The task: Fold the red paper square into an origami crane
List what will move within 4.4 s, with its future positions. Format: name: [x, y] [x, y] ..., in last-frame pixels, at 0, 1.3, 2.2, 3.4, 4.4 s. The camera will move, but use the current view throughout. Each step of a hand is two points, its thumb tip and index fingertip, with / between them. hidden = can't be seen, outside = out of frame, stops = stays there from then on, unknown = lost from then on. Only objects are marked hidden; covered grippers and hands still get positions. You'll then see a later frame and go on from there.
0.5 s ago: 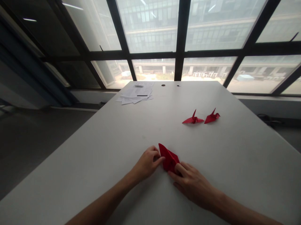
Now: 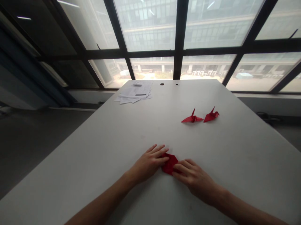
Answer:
red origami paper: [169, 164] [175, 160] stops
left hand: [163, 162]/[170, 161] [172, 163]/[175, 161] [172, 165]/[173, 167] stops
right hand: [178, 177]/[172, 174] [179, 162]/[178, 166] [178, 164]/[176, 169] [178, 164]/[179, 170] [178, 164]/[179, 171]

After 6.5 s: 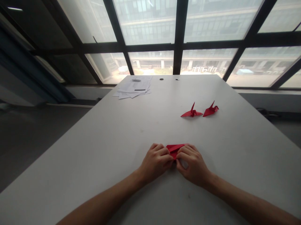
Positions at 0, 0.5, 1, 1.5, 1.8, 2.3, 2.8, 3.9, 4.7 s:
red origami paper: [174, 151] [174, 152] [174, 152] [175, 151] [174, 152] [175, 155] [170, 160] [170, 163] [171, 164]
left hand: [173, 159]/[172, 162] [174, 160]/[172, 163] [173, 160]/[172, 162] [175, 174]/[180, 157] [177, 192]/[179, 157] [173, 171]/[177, 153] [168, 154]/[169, 150] [172, 154]/[171, 155] [171, 154]/[169, 154]
right hand: [178, 160]/[179, 163] [178, 160]/[179, 164] [180, 158]/[178, 161] [185, 160]/[176, 160] [184, 159]/[175, 152] [183, 157]/[173, 147] [186, 150]/[176, 140] [176, 160]/[174, 155] [178, 151]/[181, 160]

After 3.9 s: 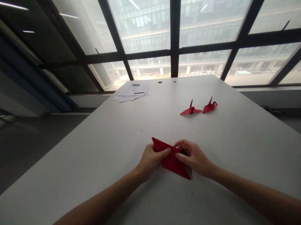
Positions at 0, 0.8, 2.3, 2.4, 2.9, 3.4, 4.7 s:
red origami paper: [171, 159] [172, 161] [170, 166] [170, 167] [168, 172] [170, 171] [175, 136]
left hand: [172, 150]/[171, 151] [171, 150]/[170, 151] [173, 156]/[170, 156] [173, 157]/[170, 157] [173, 162]/[171, 160] [173, 164]/[171, 161] [151, 135]/[152, 127]
right hand: [177, 156]/[175, 151] [178, 146]/[182, 156] [180, 157]/[179, 161] [181, 159]/[179, 163] [180, 163]/[179, 167] [180, 165]/[179, 170] [186, 148]/[180, 146]

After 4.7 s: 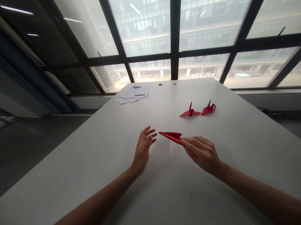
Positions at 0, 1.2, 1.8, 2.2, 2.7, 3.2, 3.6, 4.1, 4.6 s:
red origami paper: [175, 137] [173, 154] [171, 151] [171, 152] [171, 153] [176, 157] [176, 156] [176, 153] [177, 150]
left hand: [151, 136]/[152, 128] [168, 153]/[170, 148] [163, 148]/[162, 140] [163, 148]/[162, 143] [161, 144]/[161, 146] [172, 154]/[176, 148] [171, 156]/[175, 147] [172, 157]/[175, 157] [178, 168]/[177, 159]
right hand: [185, 148]/[179, 147] [182, 154]/[175, 154] [184, 154]/[175, 145] [184, 154]/[175, 146] [180, 153]/[176, 154] [174, 156]/[179, 159] [179, 153]/[184, 159] [181, 149]/[182, 153] [186, 144]/[188, 147]

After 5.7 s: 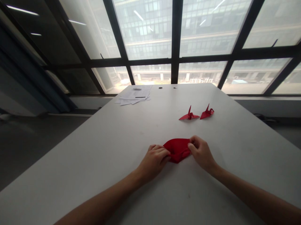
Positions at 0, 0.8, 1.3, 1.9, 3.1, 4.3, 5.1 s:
red origami paper: [177, 150] [175, 153] [174, 154] [173, 153] [171, 150] [175, 148] [174, 148]
left hand: [170, 157]/[172, 157] [168, 160]/[171, 163] [171, 158]/[170, 160] [168, 154]/[171, 140] [174, 173]/[177, 151] unknown
right hand: [189, 144]/[189, 144] [186, 155]/[181, 162] [183, 161]/[175, 157] [182, 152]/[174, 144] [174, 165]/[173, 146] [182, 150]/[186, 136] [180, 154]/[176, 142]

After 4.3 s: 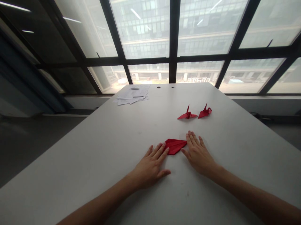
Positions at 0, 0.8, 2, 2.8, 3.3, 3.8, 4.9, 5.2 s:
right hand: [181, 149]/[184, 135] [179, 153]/[174, 141] [178, 151]/[178, 155] [193, 133]/[188, 131] [187, 141]/[183, 140] [181, 147]/[179, 145] [183, 148]/[183, 150] [180, 149]/[180, 152]

